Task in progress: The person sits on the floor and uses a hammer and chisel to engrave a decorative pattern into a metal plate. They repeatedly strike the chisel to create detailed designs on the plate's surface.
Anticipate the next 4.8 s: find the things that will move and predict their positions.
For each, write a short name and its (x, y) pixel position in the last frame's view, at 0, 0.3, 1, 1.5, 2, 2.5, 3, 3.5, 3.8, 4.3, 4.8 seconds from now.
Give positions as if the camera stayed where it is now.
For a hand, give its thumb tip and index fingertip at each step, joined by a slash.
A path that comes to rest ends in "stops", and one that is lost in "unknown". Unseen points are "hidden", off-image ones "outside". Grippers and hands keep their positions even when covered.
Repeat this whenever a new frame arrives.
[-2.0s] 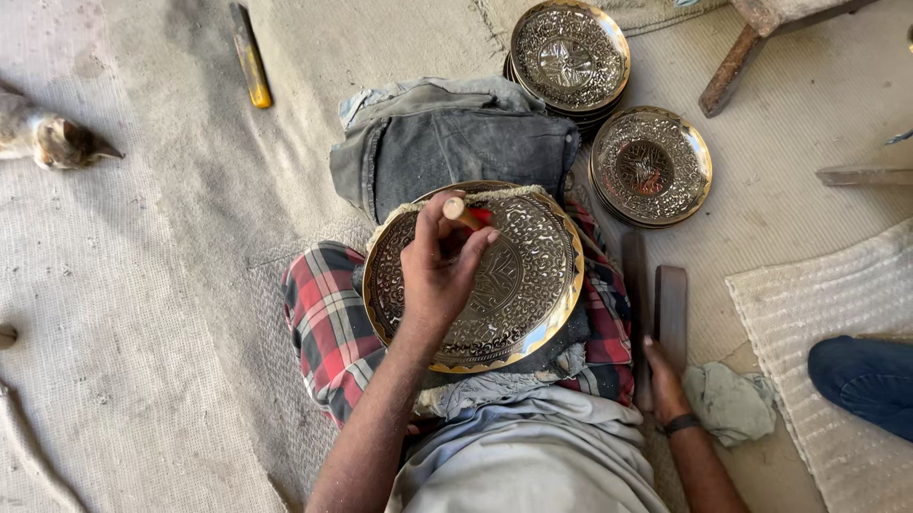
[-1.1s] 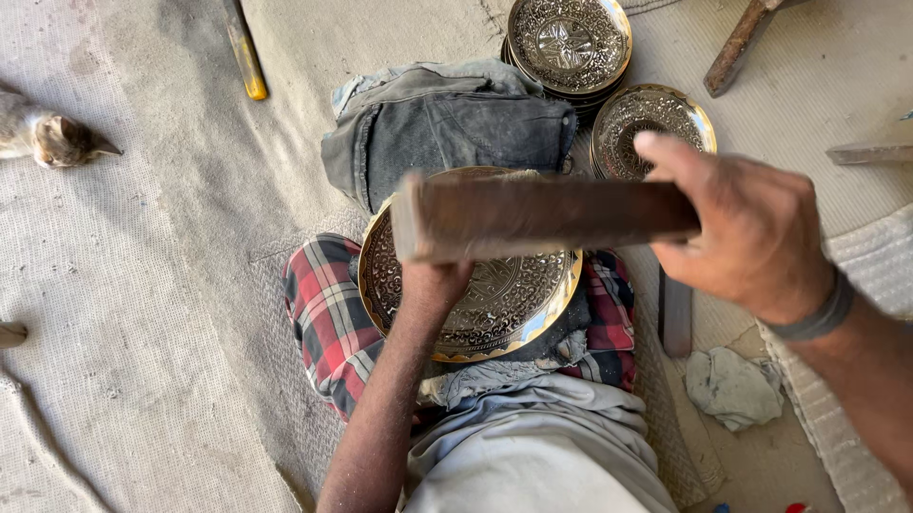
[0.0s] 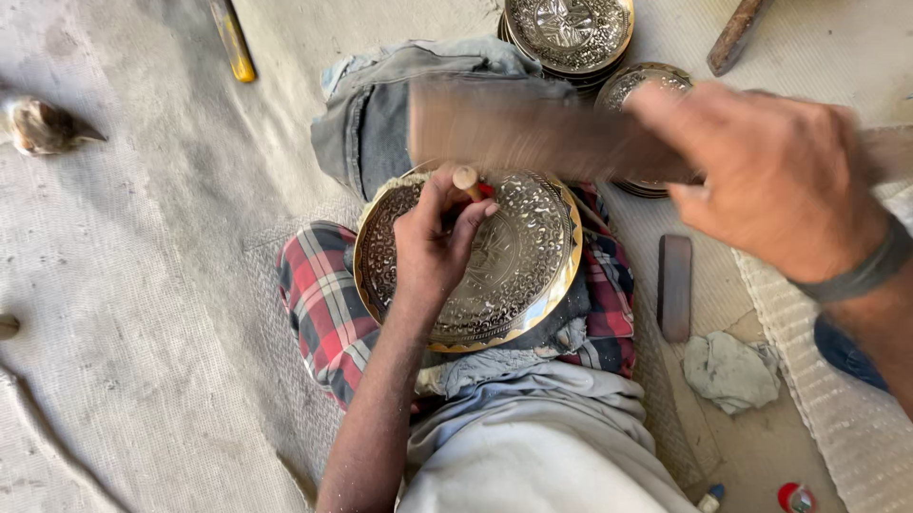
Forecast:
wooden mallet bar: (649, 140) (682, 106) (627, 166) (631, 156) (649, 159) (681, 128) (717, 115) (724, 117) (657, 182) (657, 191) (681, 152)
orange-handled chisel: (471, 185) (467, 197) (465, 194) (464, 192) (471, 186) (475, 189) (475, 186) (478, 187) (483, 198) (480, 206) (464, 191)
left hand: (485, 212)/(464, 182) (487, 217)/(463, 181) (484, 211)/(468, 179) (483, 209)/(467, 178) (487, 208)/(469, 173) (489, 211)/(473, 170) (489, 212)/(472, 168) (489, 214)/(475, 167) (491, 215)/(474, 166) (493, 217)/(476, 169) (485, 217)/(463, 176)
right hand: (653, 175)/(628, 103) (661, 168)/(689, 68) (663, 188)/(642, 121) (666, 175)/(645, 103) (667, 194)/(651, 111) (668, 201)/(672, 111) (667, 193)/(671, 130) (669, 192)/(672, 117) (682, 193)/(671, 130) (677, 205)/(676, 139) (668, 209)/(700, 130)

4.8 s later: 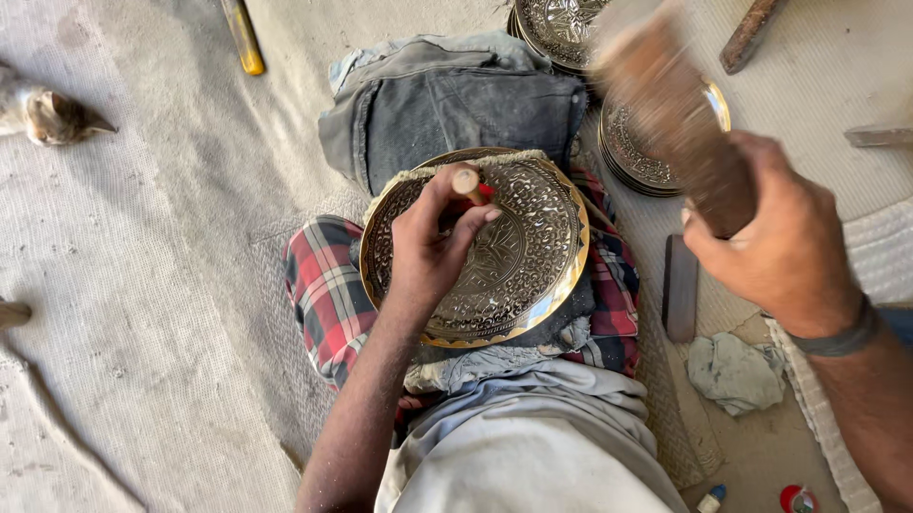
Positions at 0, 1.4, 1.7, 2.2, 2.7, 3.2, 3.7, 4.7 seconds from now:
wooden mallet bar: (696, 154) (689, 164) (667, 194) (723, 149) (692, 166) (669, 180) (696, 186) (641, 218)
orange-handled chisel: (471, 188) (496, 187) (499, 191) (498, 188) (495, 192) (496, 191) (501, 197) (506, 202)
left hand: (491, 215)/(469, 173) (502, 214)/(493, 159) (501, 213)/(495, 158) (506, 218)/(498, 160) (497, 219)/(487, 163) (501, 223)/(492, 166) (503, 226)/(501, 170) (505, 230)/(513, 174)
right hand: (680, 213)/(718, 132) (689, 227)/(695, 155) (682, 229)/(695, 163) (668, 225)/(689, 172) (671, 227)/(694, 140) (684, 237)/(695, 148) (680, 248)/(696, 170) (654, 255)/(671, 198)

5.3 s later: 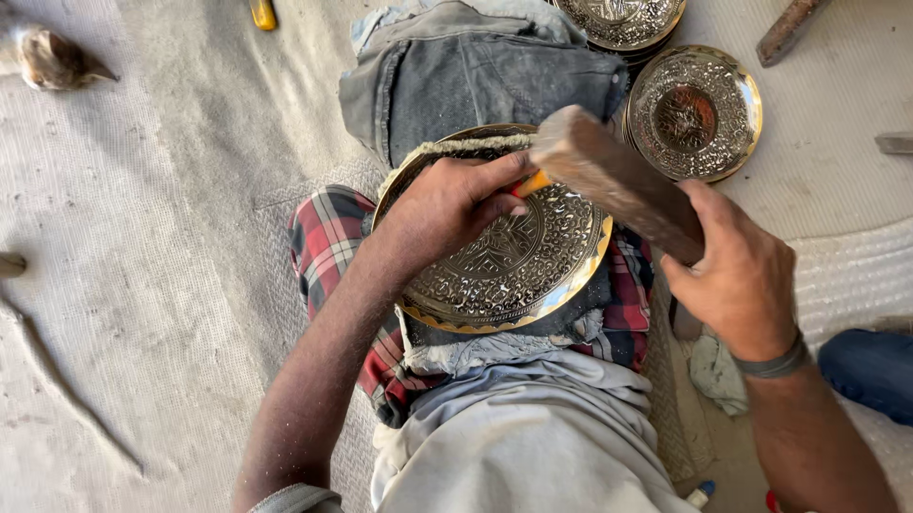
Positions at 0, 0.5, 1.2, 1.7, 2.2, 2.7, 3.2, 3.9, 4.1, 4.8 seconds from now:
wooden mallet bar: (649, 207) (743, 221) (752, 105) (673, 100) (760, 90) (682, 137) (694, 117) (717, 126) (718, 119) (710, 140)
orange-handled chisel: (529, 185) (486, 158) (483, 154) (482, 153) (483, 150) (492, 167) (493, 156) (497, 155) (498, 152) (502, 158)
left hand: (527, 211)/(537, 162) (499, 186)/(487, 145) (498, 178)/(468, 133) (498, 176)/(473, 133) (497, 179)/(473, 131) (503, 182)/(487, 137) (503, 183)/(489, 131) (505, 185)/(494, 125) (506, 185)/(496, 125) (509, 187)/(502, 122)
right hand: (661, 248)/(693, 189) (648, 273)/(690, 213) (672, 178)/(699, 116) (686, 171)/(676, 64) (704, 167)/(714, 77) (701, 201)/(719, 100) (730, 152)/(728, 61) (730, 180)/(750, 92) (731, 183)/(750, 97) (720, 193)/(738, 103)

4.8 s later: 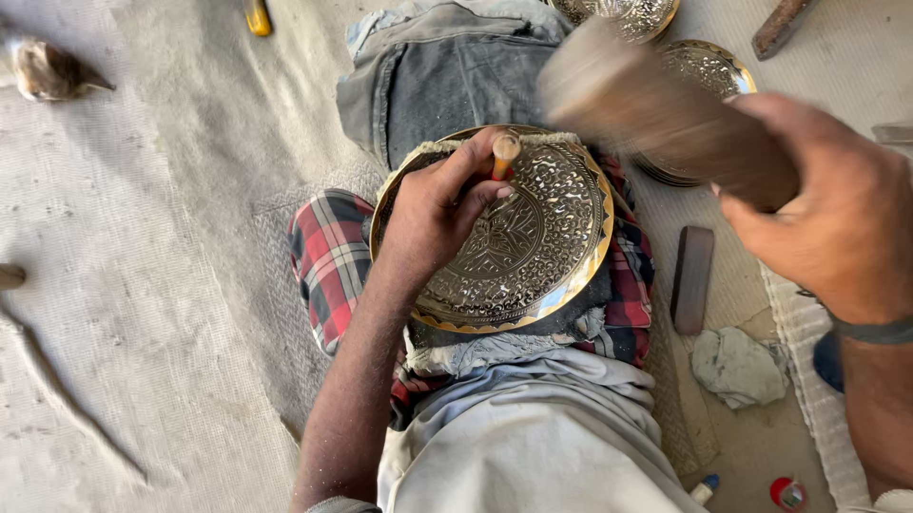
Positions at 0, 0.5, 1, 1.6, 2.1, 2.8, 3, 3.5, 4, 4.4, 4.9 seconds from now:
wooden mallet bar: (706, 143) (702, 145) (737, 137) (688, 159) (714, 152) (809, 130) (670, 137) (683, 149) (682, 175) (670, 184) (758, 214)
right hand: (716, 194)/(733, 106) (736, 174)/(750, 117) (714, 197)/(740, 124) (707, 211)/(731, 129) (699, 204)/(725, 132) (707, 167)/(752, 107) (698, 169)/(718, 119) (706, 178)/(726, 120) (697, 203)/(710, 133) (692, 220)/(706, 150) (646, 273)/(690, 223)

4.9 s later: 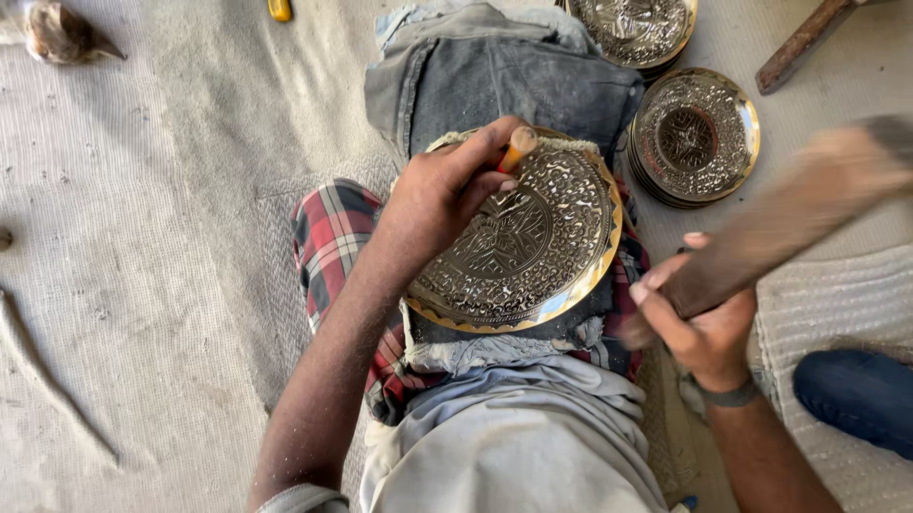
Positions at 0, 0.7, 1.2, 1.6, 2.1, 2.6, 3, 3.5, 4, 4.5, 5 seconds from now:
wooden mallet bar: (756, 235) (666, 172) (677, 174) (811, 161) (760, 136) (684, 188) (672, 212) (703, 172) (757, 164) (732, 150) (693, 185)
orange-handled chisel: (514, 155) (510, 156) (515, 155) (513, 148) (514, 151) (509, 160) (387, 151) (494, 178) (519, 179) stops
large engraved brass plate: (505, 229) (505, 229) (505, 229) (505, 229) (505, 229) (505, 229) (510, 223) (540, 223) (526, 217) stops
left hand: (515, 185)/(516, 121) (513, 179)/(512, 115) (519, 178)/(518, 116) (514, 178)/(518, 112) (516, 181)/(523, 117) (508, 184)/(523, 126) (425, 178)/(387, 135) (507, 210)/(485, 157) (525, 210)/(516, 156) (521, 207)/(516, 153) (524, 206)/(520, 147)
right hand: (646, 285)/(691, 239) (705, 219)/(725, 137) (712, 214)/(728, 152) (703, 198)/(742, 169) (703, 212)/(729, 137) (693, 246)/(717, 168) (617, 266)/(659, 223) (638, 232)/(685, 179) (697, 228)/(747, 149) (726, 216)/(740, 131) (727, 220)/(734, 142)

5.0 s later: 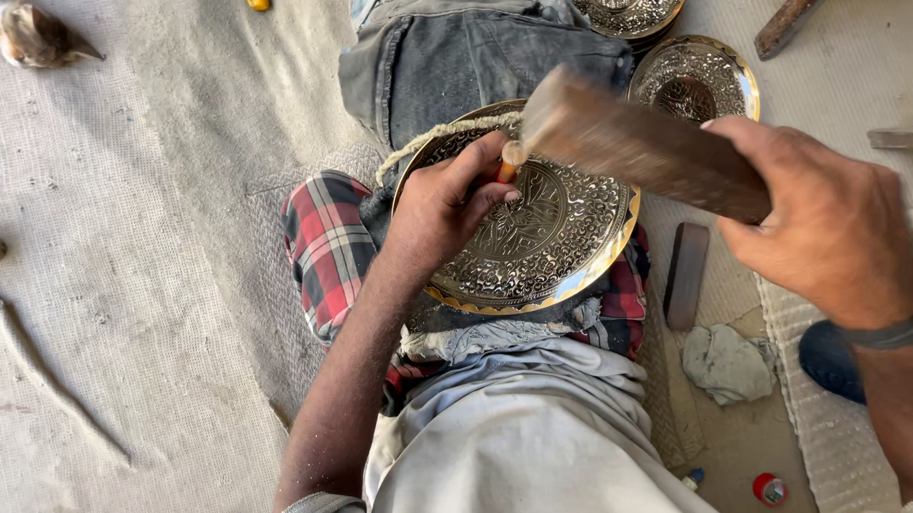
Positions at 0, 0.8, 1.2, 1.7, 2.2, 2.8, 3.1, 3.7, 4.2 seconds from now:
wooden mallet bar: (685, 164) (708, 152) (712, 152) (670, 187) (735, 154) (675, 156) (698, 151) (750, 135) (666, 181)
right hand: (721, 198)/(726, 117) (704, 214)/(728, 130) (692, 221)/(721, 140) (692, 227)/(717, 156) (684, 212)/(725, 153) (705, 202)/(717, 135) (692, 203)/(720, 139) (688, 219)/(705, 170) (685, 225)/(710, 151)

